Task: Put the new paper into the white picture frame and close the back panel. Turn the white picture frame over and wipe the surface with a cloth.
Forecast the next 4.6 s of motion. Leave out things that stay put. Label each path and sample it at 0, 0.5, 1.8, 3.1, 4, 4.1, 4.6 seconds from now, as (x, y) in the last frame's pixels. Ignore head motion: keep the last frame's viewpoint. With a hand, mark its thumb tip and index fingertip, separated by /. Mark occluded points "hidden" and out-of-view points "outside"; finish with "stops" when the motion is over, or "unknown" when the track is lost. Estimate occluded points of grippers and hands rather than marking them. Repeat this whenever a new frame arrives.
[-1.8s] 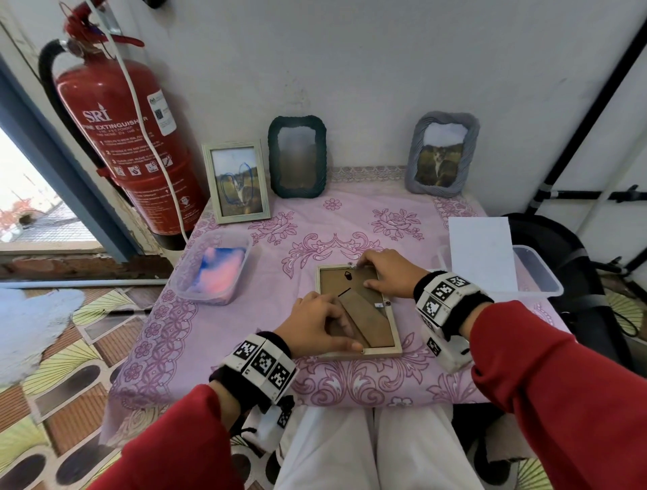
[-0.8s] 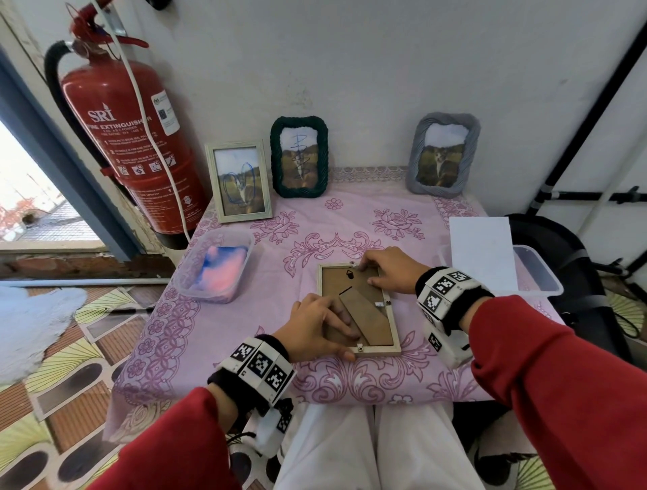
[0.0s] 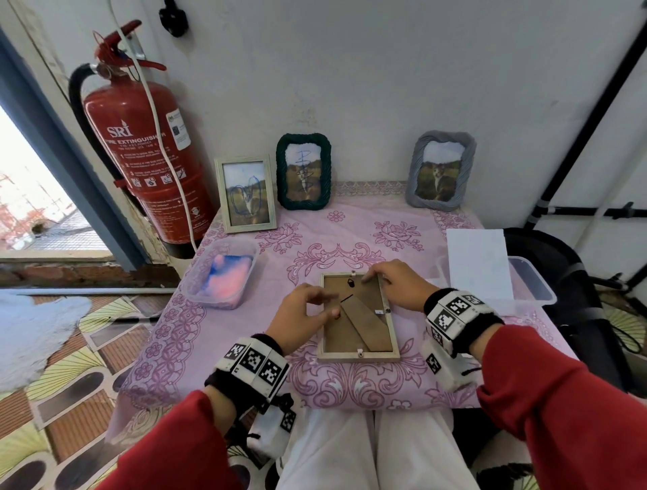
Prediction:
off-white wooden picture frame: (357, 316) (359, 317) (381, 257) (344, 305) (346, 311) stops
left hand: (339, 310)/(338, 295) (331, 332)/(318, 321) (362, 279)/(356, 251) (326, 314)/(310, 283) (252, 261)/(253, 248) (229, 270)/(234, 255) (234, 289)/(238, 269)
right hand: (385, 281)/(365, 279) (376, 304)/(355, 302) (406, 221)/(414, 210) (367, 317)/(376, 285) stops

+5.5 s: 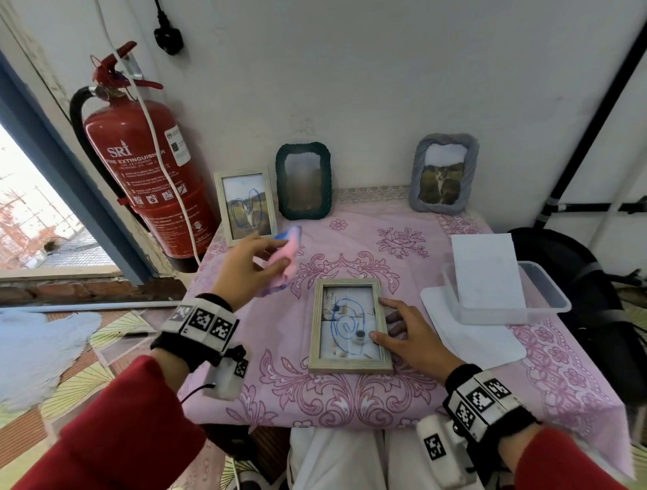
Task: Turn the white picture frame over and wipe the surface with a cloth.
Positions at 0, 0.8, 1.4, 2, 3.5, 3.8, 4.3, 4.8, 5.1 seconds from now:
pink and blue cloth: (283, 259) (350, 319) (336, 295) (342, 336) (348, 293) (337, 295) (343, 335) (350, 292) (344, 295)
left hand: (288, 260)/(289, 241) (347, 335)/(337, 281) (328, 360)/(323, 286) (326, 361)/(324, 290) stops
right hand: (371, 331)/(379, 298) (378, 315)/(379, 296) (348, 306)/(345, 303) (358, 343)/(349, 348) (366, 300)/(359, 306) (356, 300)/(343, 305) (357, 345)/(343, 350) (371, 297)/(371, 302) (358, 303)/(355, 305)

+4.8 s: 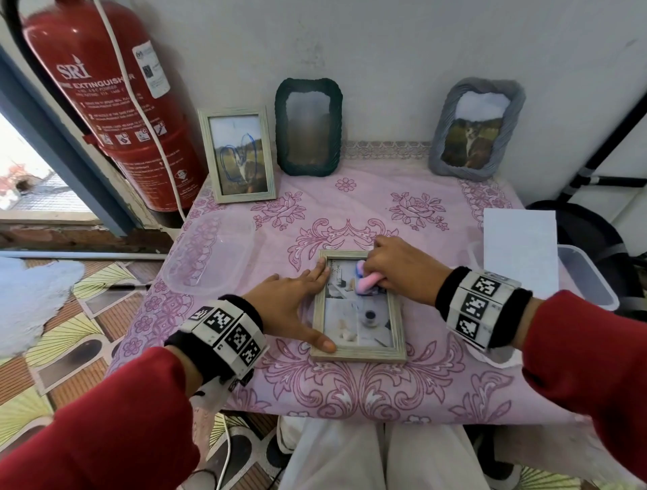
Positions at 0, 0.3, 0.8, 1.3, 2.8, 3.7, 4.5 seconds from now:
pink and blue cloth: (367, 279) (359, 281) (369, 333) (353, 290) (346, 276) (373, 316) (352, 324)
right hand: (383, 275)/(382, 281) (367, 281)/(362, 283) (374, 330)/(364, 336) (362, 288)/(363, 295) (365, 271)/(356, 281) (391, 313)/(385, 333) (366, 325)/(359, 337)

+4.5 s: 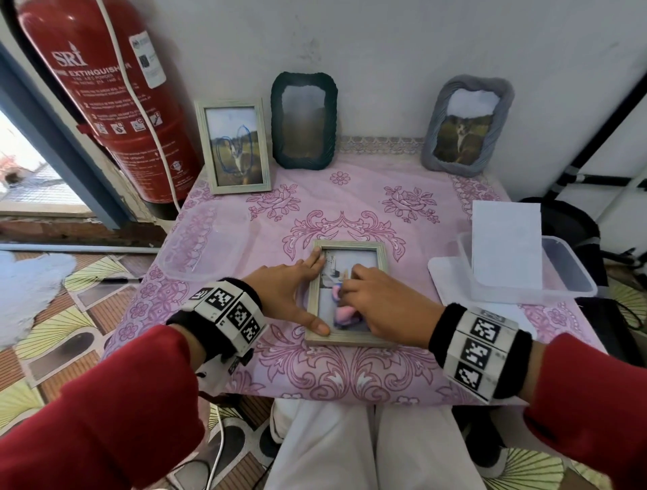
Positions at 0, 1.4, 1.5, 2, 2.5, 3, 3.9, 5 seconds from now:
pink and blue cloth: (345, 310) (350, 317) (362, 311) (351, 270) (354, 284) (367, 297) (351, 283) (200, 235)
left hand: (328, 331)/(326, 256) (326, 332)/(326, 255) (325, 332)/(325, 255) (326, 332)/(326, 255) (327, 330)/(323, 253) (348, 277)/(341, 274) (337, 259)/(333, 263) (197, 236)/(201, 206)
right hand: (358, 311)/(351, 323) (355, 316)/(348, 325) (374, 307)/(363, 318) (367, 269)/(358, 276) (346, 267)/(357, 285) (363, 277)/(384, 259) (368, 243)/(363, 256) (371, 294)/(382, 255)

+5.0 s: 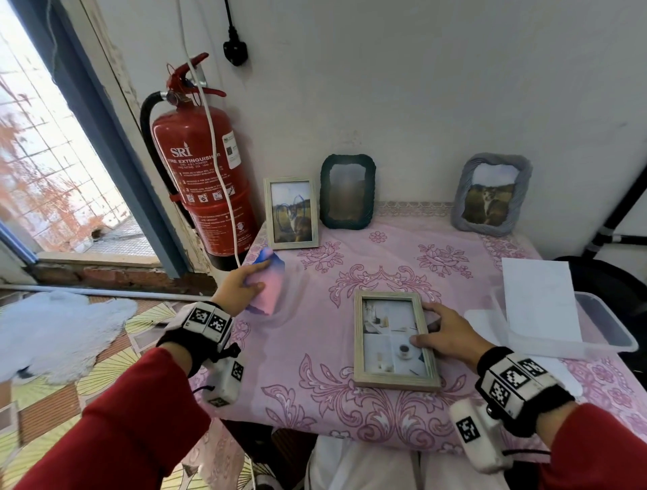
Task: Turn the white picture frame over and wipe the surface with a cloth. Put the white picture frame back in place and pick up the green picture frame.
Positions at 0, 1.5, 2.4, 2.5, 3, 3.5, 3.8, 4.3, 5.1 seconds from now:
off-white wooden picture frame: (392, 337) (393, 339) (394, 340) (393, 340) (399, 341) (413, 325) (417, 310) (421, 294) (436, 210)
pink and blue cloth: (266, 282) (275, 306) (268, 312) stops
left hand: (262, 283)/(266, 259) (285, 319)/(292, 297) (362, 320)/(351, 302) (367, 327)/(349, 307) (372, 324)/(358, 314) (384, 309)/(372, 295) (386, 278)/(379, 278) (394, 265)/(393, 253) (410, 193)/(406, 177)
right hand: (411, 340)/(419, 305) (407, 338)/(416, 301) (410, 338)/(416, 304) (409, 338)/(414, 308) (417, 343)/(421, 317) (434, 322)/(446, 293) (439, 308)/(452, 280) (463, 270)/(451, 262) (467, 190)/(463, 184)

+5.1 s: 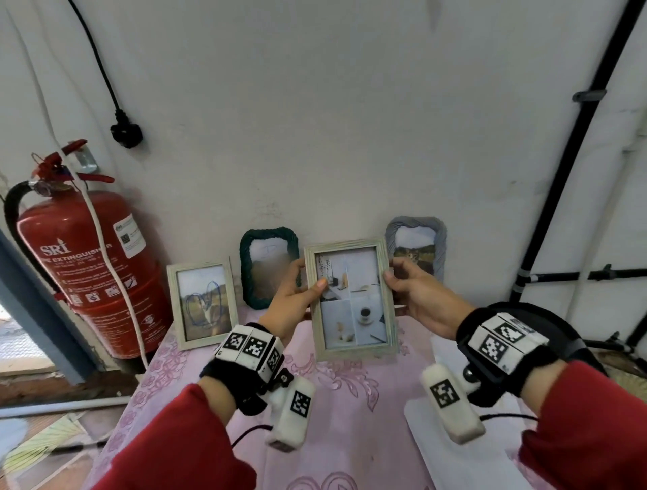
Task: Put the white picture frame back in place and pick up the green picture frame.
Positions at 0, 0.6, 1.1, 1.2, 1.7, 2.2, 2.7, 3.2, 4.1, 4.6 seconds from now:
off-white wooden picture frame: (351, 299) (351, 271) (353, 278) (352, 279) stops
dark green picture frame: (270, 267) (270, 267) (270, 267) (270, 267) (270, 267) (270, 267) (271, 267) (274, 252) (285, 277) (318, 369)
left hand: (324, 281)/(318, 261) (332, 266)/(322, 246) (334, 274)/(325, 252) (334, 274)/(323, 253) (314, 269)/(303, 255) (244, 233)/(241, 220) (251, 245)/(244, 231) (250, 231)/(242, 225) (246, 219)/(245, 208) (265, 309)/(264, 292)
right hand: (381, 272)/(377, 264) (373, 260)/(374, 249) (375, 269)/(377, 258) (375, 270)/(377, 259) (394, 257)/(389, 247) (300, 229)/(296, 221) (292, 246)/(294, 232) (293, 232)/(296, 223) (322, 226)/(329, 219) (354, 341)/(354, 311)

